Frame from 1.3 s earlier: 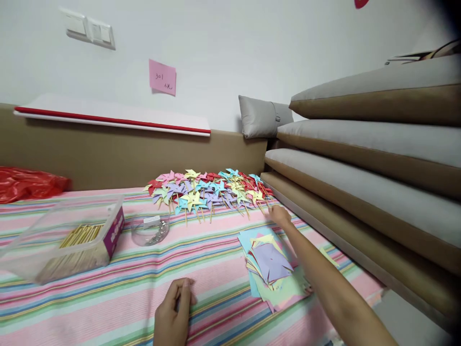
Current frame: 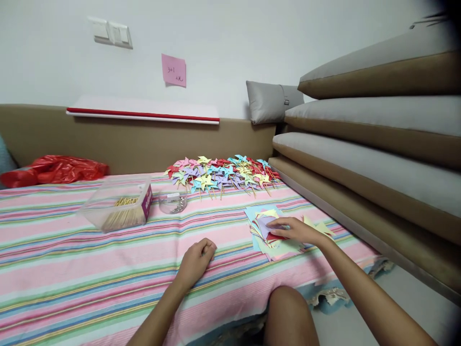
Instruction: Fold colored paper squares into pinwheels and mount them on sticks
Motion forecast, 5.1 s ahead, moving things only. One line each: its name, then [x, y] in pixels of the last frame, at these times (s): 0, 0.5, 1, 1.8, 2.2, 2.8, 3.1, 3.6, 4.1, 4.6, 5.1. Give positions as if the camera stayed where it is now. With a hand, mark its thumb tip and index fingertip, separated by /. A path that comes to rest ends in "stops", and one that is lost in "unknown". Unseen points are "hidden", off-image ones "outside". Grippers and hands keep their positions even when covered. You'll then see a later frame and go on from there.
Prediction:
purple paper square folded into a pinwheel: [267, 226] [260, 213] [277, 201] [161, 211] [160, 215] [165, 213] [163, 212] [165, 214] stops
left hand: [215, 244]/[215, 256] [265, 255]/[267, 246] [285, 260]/[279, 246] [187, 230]/[191, 232] [183, 230]/[188, 232] [184, 229]/[190, 226] [191, 231]/[195, 229] [191, 232]/[193, 236] stops
right hand: [271, 230]/[266, 228] [267, 223]/[262, 219] [284, 200]/[278, 200] [197, 218]/[192, 218] [196, 239]/[188, 227] [195, 236]/[192, 239] [195, 233]/[196, 238] stops

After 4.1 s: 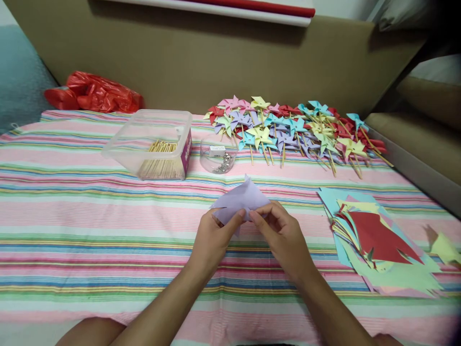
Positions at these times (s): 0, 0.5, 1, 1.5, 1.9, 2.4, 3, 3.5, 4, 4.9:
purple paper square folded into a pinwheel: [243, 202] [242, 200] [243, 201] [245, 208] [254, 223] [265, 200] [262, 202] [254, 204] [233, 196] [247, 199]
left hand: [248, 210]/[248, 213] [248, 209]/[249, 210] [248, 211]/[248, 213] [253, 216]/[252, 215] [257, 229]/[258, 220] [263, 220]/[260, 211] [254, 212]/[257, 212] [250, 207]/[248, 211] [234, 198]/[228, 211] [248, 207]/[243, 214]
right hand: [252, 211]/[253, 220] [252, 211]/[251, 219] [252, 210]/[251, 218] [264, 207]/[257, 201] [251, 222]/[248, 218] [266, 202]/[262, 200] [264, 202]/[260, 202] [259, 204]/[251, 203] [250, 224]/[242, 220] [253, 210]/[253, 216]

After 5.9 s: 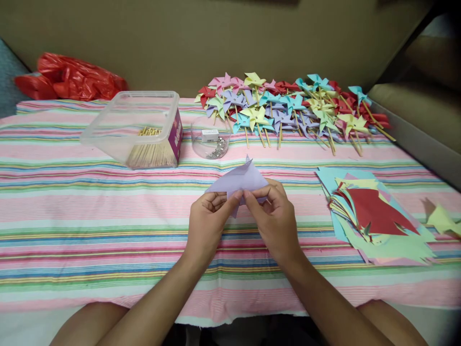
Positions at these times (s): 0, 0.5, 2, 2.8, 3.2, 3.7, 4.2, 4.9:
purple paper square folded into a pinwheel: [241, 183] [230, 179] [257, 182] [234, 183] [223, 181] [236, 184] [240, 185] [242, 186]
left hand: [245, 193]/[234, 205] [230, 184]/[226, 199] [247, 198]/[241, 183] [232, 182]/[229, 194] [222, 178]/[220, 190] [235, 186]/[233, 196] [240, 189]/[237, 202] [243, 192]/[239, 206]
right hand: [246, 192]/[248, 199] [240, 200]/[243, 197] [257, 188]/[253, 186] [261, 185]/[254, 177] [238, 207]/[235, 195] [246, 194]/[244, 195] [246, 194]/[249, 197] [245, 195]/[249, 199]

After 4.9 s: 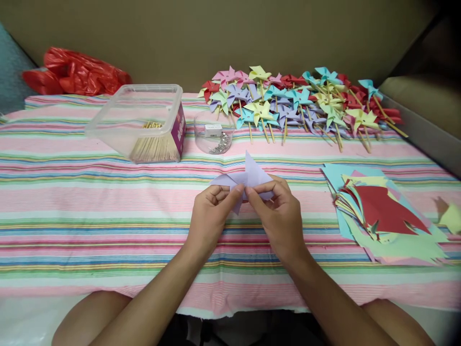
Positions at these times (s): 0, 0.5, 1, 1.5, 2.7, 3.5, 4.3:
purple paper square folded into a pinwheel: [245, 180] [241, 179] [253, 198] [262, 181] [232, 182] [243, 186] [233, 184]
left hand: [246, 186]/[241, 200] [240, 183]/[235, 197] [253, 198]/[246, 204] [253, 193]/[249, 188] [233, 179]/[230, 196] [243, 185]/[241, 197] [233, 182]/[231, 199]
right hand: [248, 189]/[252, 194] [249, 191]/[256, 187] [259, 196]/[263, 166] [266, 182]/[273, 170] [246, 197]/[246, 197] [252, 193]/[253, 195] [244, 198]/[249, 199]

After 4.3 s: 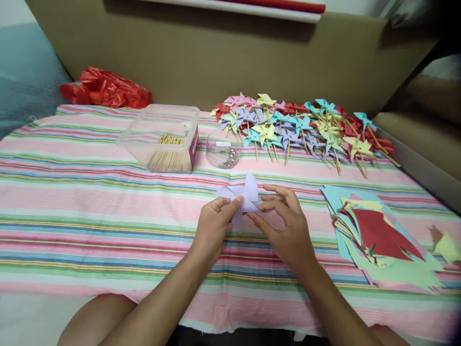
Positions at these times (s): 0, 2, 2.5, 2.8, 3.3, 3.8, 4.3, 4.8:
purple paper square folded into a pinwheel: [243, 198] [249, 202] [245, 207] [249, 201] [249, 205] [248, 214] [249, 215] [234, 198]
left hand: [244, 196]/[240, 212] [246, 194]/[236, 216] [244, 204]/[235, 224] [252, 200]/[244, 213] [248, 202]/[229, 215] [242, 219]/[232, 224] [247, 219]/[232, 224] [234, 199]/[216, 210]

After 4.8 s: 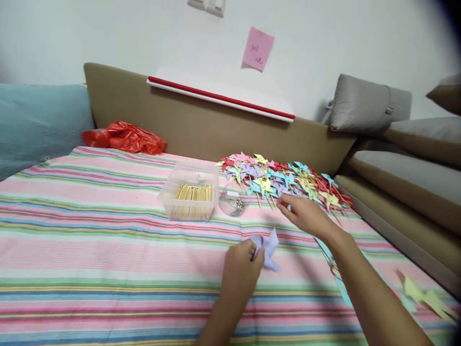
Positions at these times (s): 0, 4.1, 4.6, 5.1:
purple paper square folded into a pinwheel: [265, 249] [269, 231] [270, 229] [274, 232]
left hand: [264, 250]/[252, 262] [273, 232]/[263, 237] [273, 233]/[263, 237] [276, 235]/[265, 242]

